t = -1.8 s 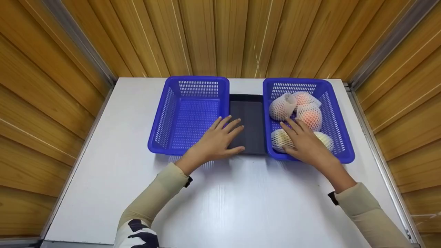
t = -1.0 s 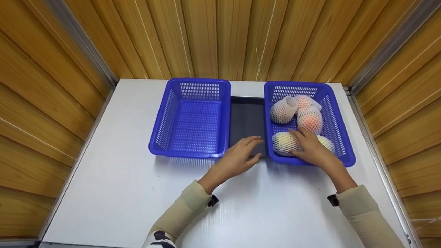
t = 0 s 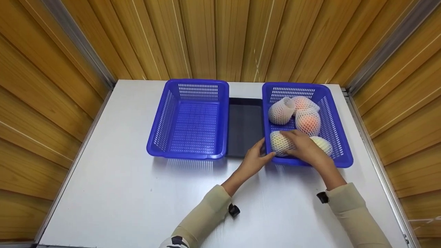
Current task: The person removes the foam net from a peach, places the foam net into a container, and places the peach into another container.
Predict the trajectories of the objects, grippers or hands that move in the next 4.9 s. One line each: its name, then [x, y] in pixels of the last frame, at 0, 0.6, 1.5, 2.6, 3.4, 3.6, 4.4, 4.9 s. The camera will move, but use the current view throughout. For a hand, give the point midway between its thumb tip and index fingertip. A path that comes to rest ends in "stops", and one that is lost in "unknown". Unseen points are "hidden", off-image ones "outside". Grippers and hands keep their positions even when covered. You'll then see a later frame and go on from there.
yellow peach: [282, 143] [282, 142] [283, 140] [284, 139] [281, 136] [278, 137] [251, 157] [245, 167]
white foam net: [281, 143] [281, 143] [282, 141] [284, 139] [280, 136] [276, 137] [250, 157] [244, 167]
left hand: [275, 146] [277, 149] [277, 149] [276, 149] [261, 147] [258, 148] [239, 169] [230, 171]
right hand: [286, 144] [280, 143] [286, 140] [287, 140] [283, 139] [279, 140] [252, 162] [246, 174]

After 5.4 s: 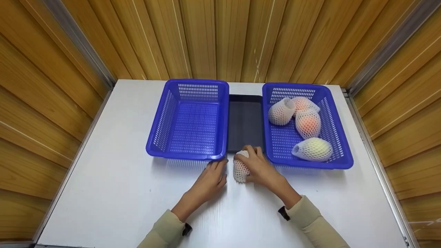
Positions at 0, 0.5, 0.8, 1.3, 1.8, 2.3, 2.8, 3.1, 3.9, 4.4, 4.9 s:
yellow peach: [243, 165] [243, 163] [243, 164] [242, 167] [242, 166] [239, 169] [238, 170] [241, 165] [241, 141] [242, 137] [244, 133]
white foam net: [242, 166] [241, 164] [242, 165] [241, 168] [241, 168] [238, 170] [237, 170] [240, 166] [240, 143] [240, 139] [241, 135]
left hand: [229, 169] [225, 167] [225, 168] [224, 167] [224, 170] [224, 171] [226, 171] [229, 171] [241, 169] [236, 161] [234, 154]
right hand: [243, 171] [244, 167] [244, 169] [241, 168] [239, 161] [236, 172] [237, 175] [240, 167] [240, 143] [242, 134] [246, 130]

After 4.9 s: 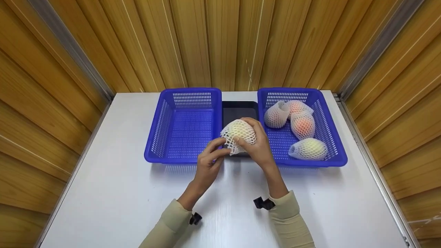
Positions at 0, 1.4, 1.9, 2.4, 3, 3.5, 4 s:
yellow peach: [240, 133] [228, 137] [226, 140] [220, 142] [216, 141] [210, 139] [205, 137]
white foam net: [238, 135] [230, 138] [231, 139] [237, 139] [246, 136] [249, 140] [250, 139]
left hand: [232, 154] [231, 143] [230, 144] [225, 145] [219, 145] [215, 143] [211, 141]
right hand: [242, 130] [234, 133] [236, 134] [245, 135] [255, 133] [259, 136] [259, 136]

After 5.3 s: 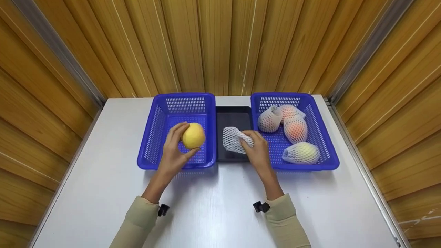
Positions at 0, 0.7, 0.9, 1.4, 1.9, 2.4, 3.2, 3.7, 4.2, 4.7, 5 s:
yellow peach: [193, 136] [188, 133] [186, 133] [181, 134] [178, 136] [173, 144] [168, 155] stops
white foam net: [236, 140] [229, 141] [228, 143] [226, 144] [226, 147] [227, 147] [225, 142] stops
left hand: [198, 140] [193, 138] [191, 137] [187, 137] [183, 139] [179, 147] [177, 155] [177, 155] [180, 156] [193, 151] [204, 152]
right hand: [245, 139] [238, 138] [238, 138] [237, 139] [237, 142] [240, 144] [235, 149] [234, 146] [236, 140] [242, 137] [246, 137]

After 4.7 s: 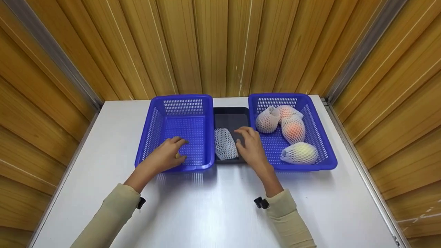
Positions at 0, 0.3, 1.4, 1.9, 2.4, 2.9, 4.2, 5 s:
peach wrapped in white foam net: [300, 154] [300, 154] [300, 154] [300, 154] [299, 153] [297, 152] [283, 151] [285, 152]
left hand: [191, 153] [202, 154] [239, 164] [243, 168] [252, 164] [260, 155] stops
right hand: [240, 138] [244, 138] [282, 143] [294, 145] [301, 145] [301, 145] [286, 151] [287, 151]

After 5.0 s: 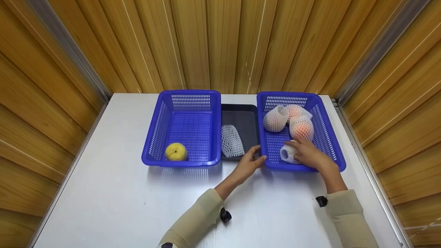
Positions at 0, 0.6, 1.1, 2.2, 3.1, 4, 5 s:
peach wrapped in white foam net: [292, 152] [300, 148] [299, 147] [287, 141] [268, 151] [245, 175] [243, 176]
left hand: [268, 154] [268, 154] [268, 154] [268, 155] [255, 166] [233, 174] [229, 173]
right hand: [294, 151] [302, 152] [301, 150] [289, 143] [269, 154] [246, 178] [239, 172]

